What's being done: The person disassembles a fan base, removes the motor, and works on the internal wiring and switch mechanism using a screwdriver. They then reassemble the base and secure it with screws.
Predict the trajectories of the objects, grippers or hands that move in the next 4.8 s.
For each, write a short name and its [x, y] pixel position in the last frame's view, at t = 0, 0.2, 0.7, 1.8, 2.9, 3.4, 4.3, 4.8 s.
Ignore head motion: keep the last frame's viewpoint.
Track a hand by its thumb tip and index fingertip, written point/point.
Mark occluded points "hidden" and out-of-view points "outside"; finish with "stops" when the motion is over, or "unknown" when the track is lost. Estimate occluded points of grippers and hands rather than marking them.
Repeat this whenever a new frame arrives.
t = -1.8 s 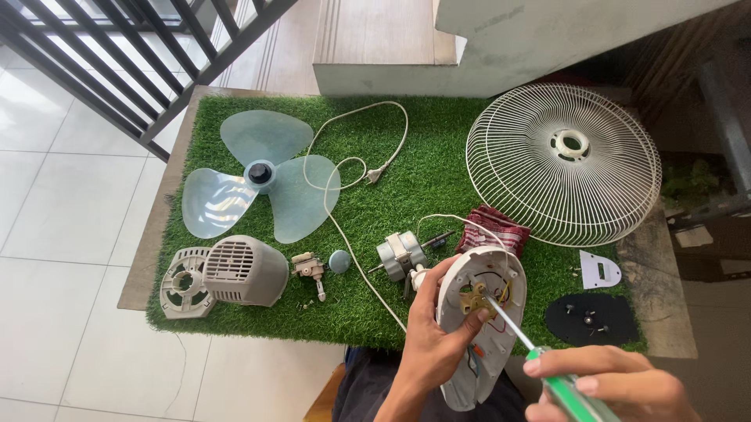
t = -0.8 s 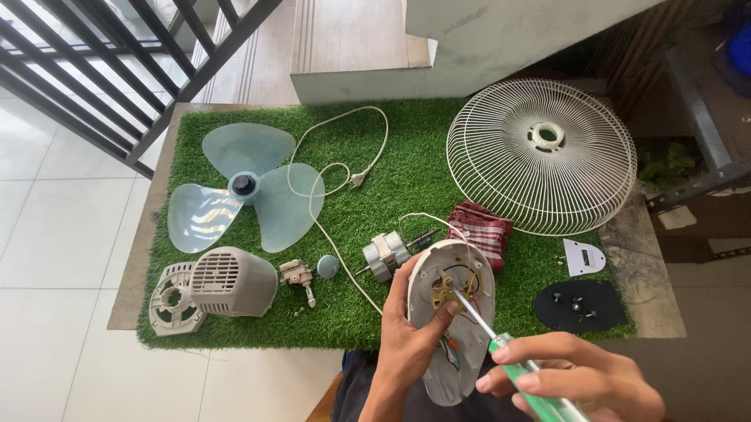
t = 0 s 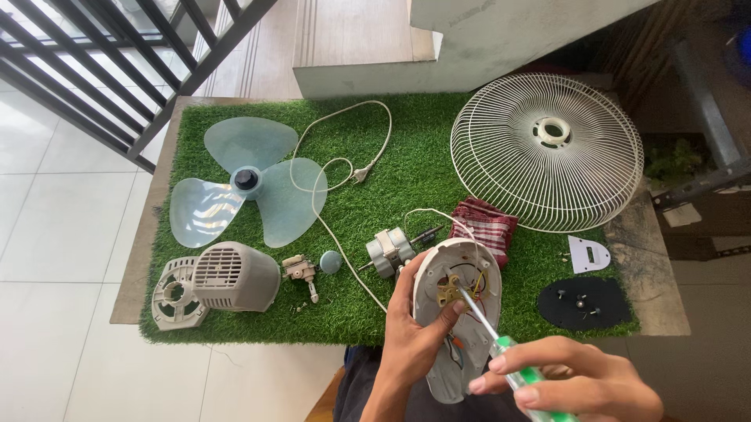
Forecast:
white plastic fan base with wiring: [456, 314] [458, 314] [456, 314] [456, 312] [454, 312] [453, 315] [366, 278] [346, 291]
green-handled screwdriver: [514, 358] [521, 356] [519, 357] [509, 355] [508, 360] [509, 361] [549, 310] [523, 316]
left hand: [464, 305]/[436, 254] [465, 305]/[436, 256] [463, 305]/[434, 254] [462, 304]/[435, 252] [462, 305]/[433, 253] [460, 306]/[433, 254] [350, 258]/[344, 237] [325, 270]/[320, 248]
right hand: [519, 412]/[531, 389] [526, 404]/[551, 369] [527, 402]/[545, 373] [512, 406]/[530, 372] [502, 417]/[529, 388] [497, 408]/[528, 369] [524, 309]/[520, 309] [490, 305]/[491, 300]

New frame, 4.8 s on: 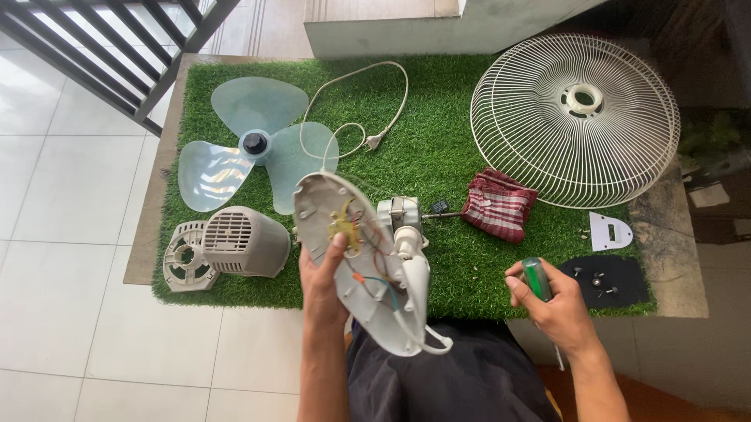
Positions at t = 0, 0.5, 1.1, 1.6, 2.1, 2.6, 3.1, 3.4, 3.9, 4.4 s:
white plastic fan base with wiring: [360, 261] [491, 261] [502, 262] [494, 256] [470, 244] [458, 240] [450, 239] [449, 240] stops
green-handled screwdriver: [541, 293] [543, 278] [543, 279] [535, 272] [518, 260] [509, 254] [504, 257] [500, 256] stops
small metal screw: hidden hidden hidden hidden hidden [403, 269] [458, 241] [458, 236] stops
left hand: [339, 239]/[334, 217] [495, 243]/[462, 195] [336, 267]/[343, 251] [335, 277]/[331, 267] [340, 270]/[333, 268] [407, 277]/[402, 263] [450, 256]/[450, 239] [450, 253]/[456, 238] [447, 248]/[451, 234] [449, 243]/[448, 234]
right hand: [507, 281]/[507, 276] [502, 269]/[512, 239] [508, 266]/[509, 251] [498, 262]/[499, 246] [481, 249]/[480, 235] [471, 240]/[471, 226] [467, 242]/[468, 227] [464, 242]/[466, 227] [458, 244]/[460, 229] [459, 242]/[459, 229]

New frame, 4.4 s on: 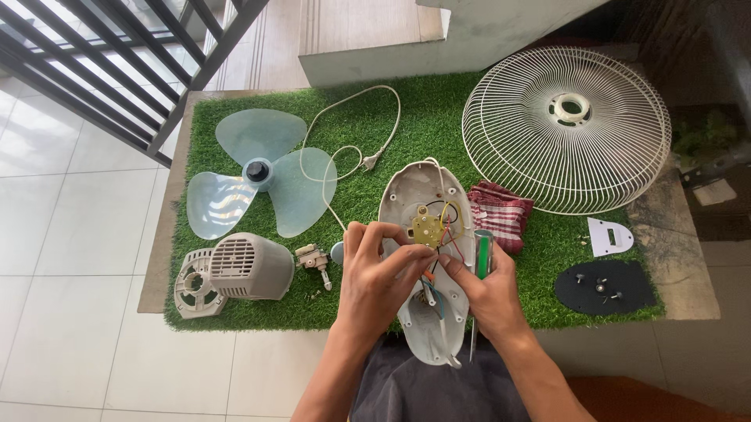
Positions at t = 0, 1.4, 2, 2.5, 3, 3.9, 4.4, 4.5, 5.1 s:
white plastic fan base with wiring: [429, 256] [446, 274] [458, 287] [460, 289] [451, 283] stops
green-handled screwdriver: [481, 270] [628, 348] [536, 354] [536, 354] [543, 349] [519, 361] [515, 361] [517, 362] [533, 352]
left hand: [431, 260]/[428, 251] [449, 279]/[409, 217] [461, 296]/[421, 227] [459, 299]/[423, 230] [452, 290]/[414, 226] [447, 284]/[407, 221] [447, 285]/[410, 225] [447, 283]/[408, 223] [454, 286]/[414, 222]
right hand: [444, 257]/[445, 244] [668, 375]/[656, 379] [579, 383]/[561, 385] [568, 391]/[553, 390] [592, 398]/[558, 378] [525, 414]/[551, 385] [514, 407]/[540, 378] [516, 405]/[543, 375] [509, 394]/[547, 348]

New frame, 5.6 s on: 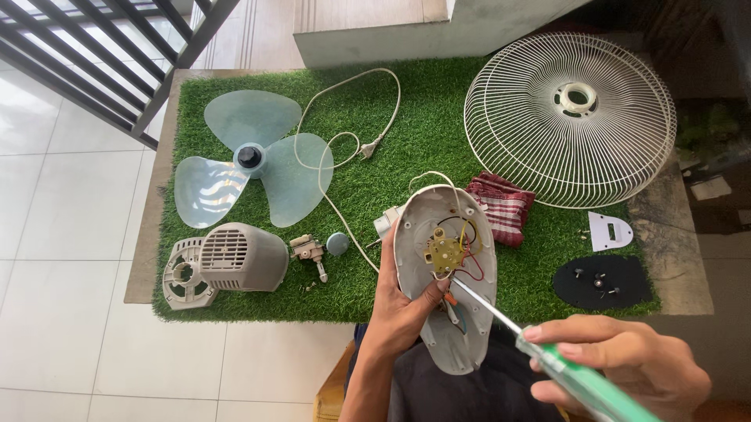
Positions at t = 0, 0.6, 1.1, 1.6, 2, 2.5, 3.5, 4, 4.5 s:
white plastic fan base with wiring: [447, 275] [447, 275] [451, 276] [447, 274] [447, 275] [451, 278] [468, 275] [476, 269] [495, 268]
green-handled screwdriver: [543, 353] [528, 359] [527, 357] [523, 354] [515, 357] [521, 356] [543, 351] [560, 343] [603, 320]
left hand: [448, 278]/[410, 218] [450, 278]/[410, 217] [447, 284]/[408, 215] [443, 278]/[407, 214] [444, 279]/[409, 217] [448, 282]/[411, 216] [463, 284]/[428, 214] [472, 276]/[438, 207] [491, 278]/[458, 209]
right hand: [549, 384]/[562, 340] [536, 412]/[562, 362] [535, 389]/[556, 357] [524, 382]/[534, 361] [515, 394]/[526, 370] [531, 406]/[552, 369] [584, 414]/[594, 387] [608, 409]/[611, 383] [641, 361]/[649, 342]

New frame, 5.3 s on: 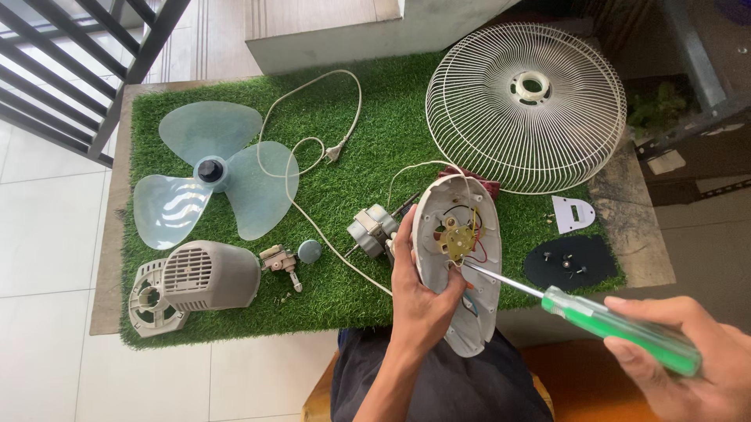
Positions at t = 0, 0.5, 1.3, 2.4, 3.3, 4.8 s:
white plastic fan base with wiring: [458, 261] [459, 261] [457, 260] [465, 267] [472, 262] [474, 275]
green-handled screwdriver: [568, 306] [566, 309] [562, 315] [567, 328] [575, 335] [586, 308]
left hand: [454, 271]/[416, 206] [456, 270]/[419, 207] [456, 269]/[416, 209] [466, 281]/[429, 217] [458, 295]/[448, 213] [456, 301]/[443, 226]
right hand: [616, 341]/[624, 306] [610, 340]/[622, 315] [601, 353]/[605, 311] [592, 356]/[591, 317] [590, 368]/[585, 323] [600, 342]/[600, 297]

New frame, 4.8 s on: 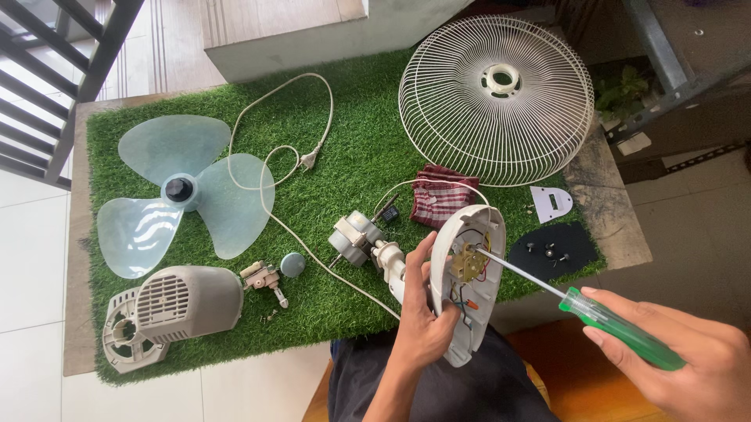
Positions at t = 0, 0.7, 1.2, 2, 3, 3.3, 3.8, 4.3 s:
white plastic fan base with wiring: [467, 281] [471, 284] [476, 281] [454, 267] [457, 268] [458, 268] [460, 269] [473, 272]
green-handled screwdriver: [578, 304] [578, 308] [587, 306] [568, 324] [562, 318] [561, 318] [563, 319] [569, 317]
left hand: [451, 309]/[432, 234] [455, 304]/[436, 234] [463, 295]/[448, 233] [435, 269]/[416, 213] [437, 277]/[419, 217] [438, 276]/[421, 217] [439, 277]/[422, 217] [459, 283]/[444, 219]
right hand: [594, 337]/[590, 292] [606, 342]/[591, 294] [602, 336]/[598, 293] [586, 360]/[579, 315] [576, 347]/[573, 307] [581, 349]/[574, 305] [582, 355]/[577, 307] [587, 352]/[572, 297]

